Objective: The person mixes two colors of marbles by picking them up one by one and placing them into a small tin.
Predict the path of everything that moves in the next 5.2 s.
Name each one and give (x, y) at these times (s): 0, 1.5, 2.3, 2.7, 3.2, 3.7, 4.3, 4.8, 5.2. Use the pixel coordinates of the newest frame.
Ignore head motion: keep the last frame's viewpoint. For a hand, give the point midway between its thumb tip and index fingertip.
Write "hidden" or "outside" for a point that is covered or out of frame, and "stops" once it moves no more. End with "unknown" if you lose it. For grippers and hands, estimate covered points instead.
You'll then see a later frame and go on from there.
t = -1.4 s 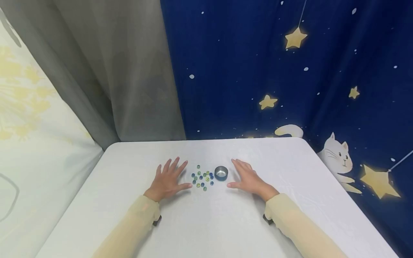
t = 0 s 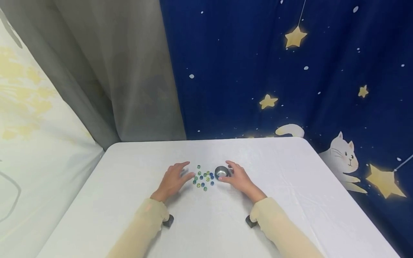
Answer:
blue glass marble: (193, 175) (193, 175) (193, 174) (193, 174) (193, 174) (192, 175) (191, 170) (195, 166) (200, 164)
left hand: (188, 168) (189, 168) (190, 173) (189, 173) (190, 174) (189, 174) (187, 170) (191, 165) (196, 164)

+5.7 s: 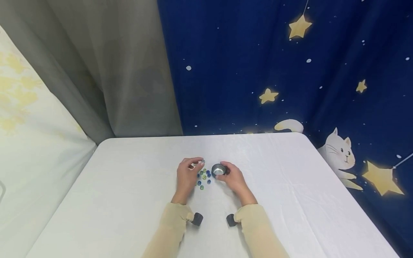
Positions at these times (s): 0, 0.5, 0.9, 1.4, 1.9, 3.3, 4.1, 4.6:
blue glass marble: (203, 161) (207, 162) (210, 163) (214, 165) hidden hidden hidden hidden
left hand: (199, 161) (203, 162) (206, 163) (211, 166) (203, 164) (190, 172) (189, 174) (188, 175)

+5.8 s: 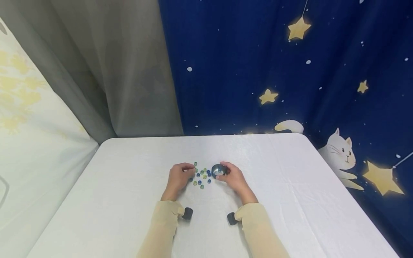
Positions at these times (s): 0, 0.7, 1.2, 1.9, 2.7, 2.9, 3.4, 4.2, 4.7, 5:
green glass marble: (195, 168) (200, 167) (203, 167) (208, 165) (212, 165) (213, 166) hidden hidden hidden hidden
left hand: (191, 169) (195, 167) (199, 166) (204, 164) (208, 165) (209, 165) (211, 166) (193, 165) (188, 171) (191, 175)

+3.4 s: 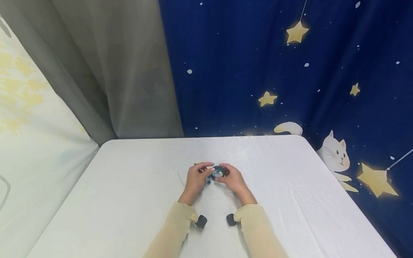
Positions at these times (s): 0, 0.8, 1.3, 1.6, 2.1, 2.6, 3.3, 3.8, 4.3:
blue glass marble: (190, 181) (190, 181) (190, 181) (190, 181) (190, 181) (192, 182) (192, 182) (192, 177) (194, 170)
left hand: (210, 167) (193, 165) (187, 171) (190, 175) (189, 181) (187, 183) (188, 182) (188, 178) (190, 171)

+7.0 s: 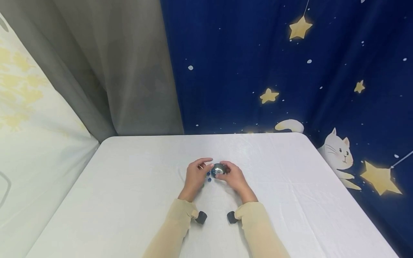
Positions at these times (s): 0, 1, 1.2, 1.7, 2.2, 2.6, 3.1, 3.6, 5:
left hand: (209, 162) (196, 162) (192, 163) (190, 172) (190, 177) (190, 179) (191, 180) (191, 181) (189, 176)

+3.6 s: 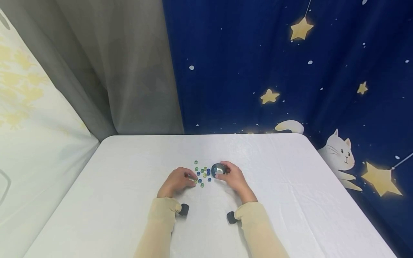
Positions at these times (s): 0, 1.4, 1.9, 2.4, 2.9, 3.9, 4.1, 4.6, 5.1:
yellow-green glass marble: (196, 181) (194, 176) (193, 172) (195, 170) (199, 167) (209, 164) (211, 165) (212, 165) hidden
left hand: (192, 182) (190, 177) (190, 173) (191, 172) (196, 168) (206, 164) (208, 166) stops

